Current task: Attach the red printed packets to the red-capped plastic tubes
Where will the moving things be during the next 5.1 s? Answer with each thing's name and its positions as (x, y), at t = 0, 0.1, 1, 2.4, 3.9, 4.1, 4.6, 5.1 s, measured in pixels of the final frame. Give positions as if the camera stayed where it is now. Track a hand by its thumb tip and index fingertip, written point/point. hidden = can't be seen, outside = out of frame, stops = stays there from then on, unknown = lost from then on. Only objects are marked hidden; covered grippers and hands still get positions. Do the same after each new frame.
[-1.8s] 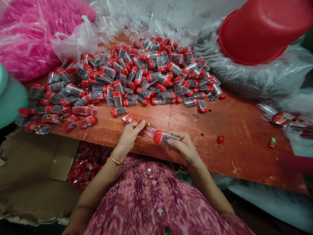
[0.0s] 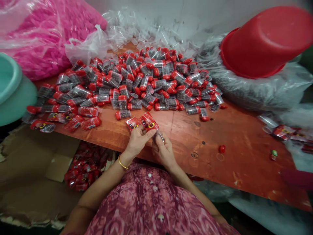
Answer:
red-capped plastic tube: (158, 135) (157, 133) (158, 133) hidden (90, 133) stops
red printed packet: (150, 123) (149, 122) (154, 127) (86, 130) (89, 133) stops
red printed packet: hidden hidden hidden hidden (134, 127) (134, 128) (141, 120) (140, 124)
left hand: (156, 130)/(154, 127) (157, 130)/(155, 127) (167, 138)/(165, 134) (92, 132)/(86, 122) (133, 125)/(133, 125) (132, 122)/(132, 123) (139, 122)/(136, 116) (142, 126)/(142, 125)

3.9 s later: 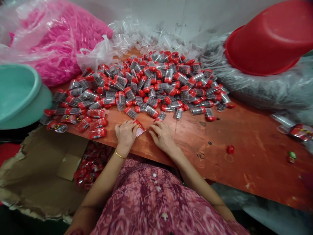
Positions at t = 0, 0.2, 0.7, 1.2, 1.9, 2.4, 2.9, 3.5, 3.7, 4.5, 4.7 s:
red-capped plastic tube: (160, 117) (160, 117) (160, 117) (160, 117) (163, 121) (164, 121) (163, 124) (169, 134) (165, 137) (161, 131) (159, 129)
red printed packet: (138, 127) (138, 128) (145, 121) (144, 124) (148, 122) (152, 128) (141, 123) (147, 125) (149, 126) (149, 121) (146, 120)
left hand: (138, 125)/(138, 126) (136, 123)/(137, 124) (144, 122)/(140, 117) (146, 126)/(146, 126) (148, 120)/(146, 123) (154, 127)/(152, 130) (140, 120)/(140, 123) (147, 121)/(146, 125) (149, 123)/(147, 128) (157, 126)/(153, 125) (157, 125)/(154, 125)
right hand: (150, 131)/(148, 127) (147, 131)/(146, 127) (148, 123)/(146, 128) (150, 125)/(149, 134) (162, 125)/(163, 117) (159, 128)/(154, 125) (167, 126)/(163, 118) (171, 139)/(171, 130) (170, 143)/(168, 133) (162, 137)/(162, 127) (159, 134)/(160, 125)

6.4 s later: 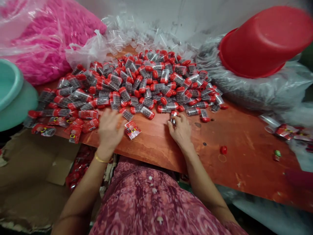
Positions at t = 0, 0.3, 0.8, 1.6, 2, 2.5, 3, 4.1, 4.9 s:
red-capped plastic tube: (148, 113) (149, 114) (163, 130) (156, 135) (156, 133) (164, 128) (166, 128) (163, 136) (156, 130)
red printed packet: hidden hidden hidden (135, 127) (140, 127) (148, 121) (151, 124) (149, 129) (143, 121)
left hand: (125, 123)/(124, 113) (147, 111)/(151, 110) (145, 132)/(143, 123) (137, 128)/(138, 126) (142, 125)/(141, 124) (151, 126)/(148, 131) (157, 125)/(155, 130) (150, 121)/(148, 127) (154, 125)/(149, 123)
right hand: (168, 122)/(170, 119) (168, 123)/(170, 119) (163, 125)/(163, 125) (154, 129)/(154, 131) (144, 135)/(150, 130) (152, 127)/(156, 130) (155, 128)/(160, 128) (166, 138)/(158, 129) (157, 135)/(156, 122)

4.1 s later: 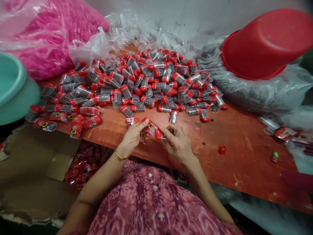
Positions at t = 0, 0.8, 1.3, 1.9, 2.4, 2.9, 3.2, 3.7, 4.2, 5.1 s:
red-capped plastic tube: (163, 134) (157, 128) (157, 126) (155, 126) (148, 128) (134, 129) (82, 124) (92, 111) stops
red printed packet: (150, 127) (144, 119) (148, 116) (143, 115) (138, 123) (131, 125) (80, 118) (90, 110) stops
red printed packet: hidden hidden hidden hidden hidden hidden hidden hidden (146, 117) (152, 113)
red printed packet: (143, 137) (143, 137) (143, 137) (143, 137) (143, 137) (143, 137) (143, 137) (146, 132) (144, 128) (144, 128)
left hand: (150, 118)/(149, 124) (154, 123)/(149, 121) (152, 120)/(149, 122) (153, 119)/(151, 123) (151, 122)/(148, 121) (143, 132)/(144, 129) (97, 126)/(92, 123) (148, 131)/(144, 128) (145, 116)/(142, 126) (153, 118)/(148, 121)
right hand: (166, 136)/(158, 127) (158, 133)/(157, 120) (157, 132)/(159, 122) (152, 131)/(154, 122) (149, 133)/(149, 126) (133, 137)/(142, 135) (167, 114)/(175, 113) (170, 124)/(173, 119) (147, 122)/(146, 127) (160, 113)/(157, 121)

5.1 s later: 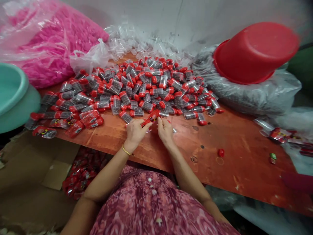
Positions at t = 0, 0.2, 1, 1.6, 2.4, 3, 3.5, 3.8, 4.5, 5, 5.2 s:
red-capped plastic tube: (171, 127) (171, 127) (172, 127) (170, 142) (161, 133) (157, 135) (156, 137) (161, 133) (155, 135) (84, 127) (83, 128)
red printed packet: (151, 118) (157, 116) (148, 120) (154, 125) (152, 125) (150, 126) (149, 126) (157, 121) (150, 128) (84, 123) (83, 125)
red-capped plastic tube: (190, 115) (190, 115) (190, 115) (190, 115) (190, 115) (190, 115) (190, 115) (190, 115) (190, 115) (192, 114) (187, 122)
left hand: (152, 122)/(148, 126) (150, 119)/(146, 108) (151, 119)/(148, 122) (154, 122)/(151, 128) (159, 129)/(155, 130) (159, 132)/(157, 130) (163, 133)/(161, 131) (161, 131)/(163, 134) (156, 132)/(153, 133) (94, 129)/(91, 131) (95, 123)/(74, 113)
right hand: (158, 118)/(156, 125) (163, 116)/(161, 124) (166, 128)/(172, 123) (178, 138)/(172, 151) (167, 133)/(161, 141) (160, 134)/(155, 137) (161, 136)/(153, 137) (168, 135)/(160, 136) (156, 138)/(154, 140) (187, 113)/(190, 113) (181, 124)/(180, 124)

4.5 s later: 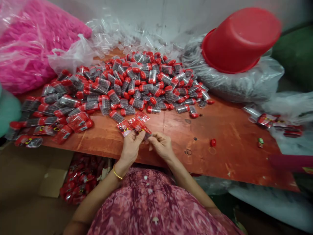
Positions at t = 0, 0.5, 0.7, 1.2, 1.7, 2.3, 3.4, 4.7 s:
red-capped plastic tube: (146, 133) (71, 132) (70, 134) (67, 139) stops
red printed packet: (140, 127) (71, 128) (70, 131) (65, 138) stops
red-capped plastic tube: (182, 109) (182, 108) (178, 117) (176, 120) (173, 125) stops
red printed packet: (143, 117) (143, 117) (143, 117) (143, 117) (142, 115) (145, 118) (153, 121) (149, 126)
left hand: (146, 130)/(145, 132) (83, 133)/(80, 136) (83, 127)/(57, 119) (139, 127)/(139, 123) (141, 127)/(140, 122) (148, 117)/(147, 119) (150, 121)/(152, 129) (149, 125)/(150, 127)
right hand: (147, 137)/(146, 138) (178, 108)/(181, 107) (173, 119)/(172, 119) (164, 125)/(164, 121) (148, 117)/(146, 117) (151, 124)/(150, 115) (158, 126)/(153, 126) (156, 127)/(153, 129)

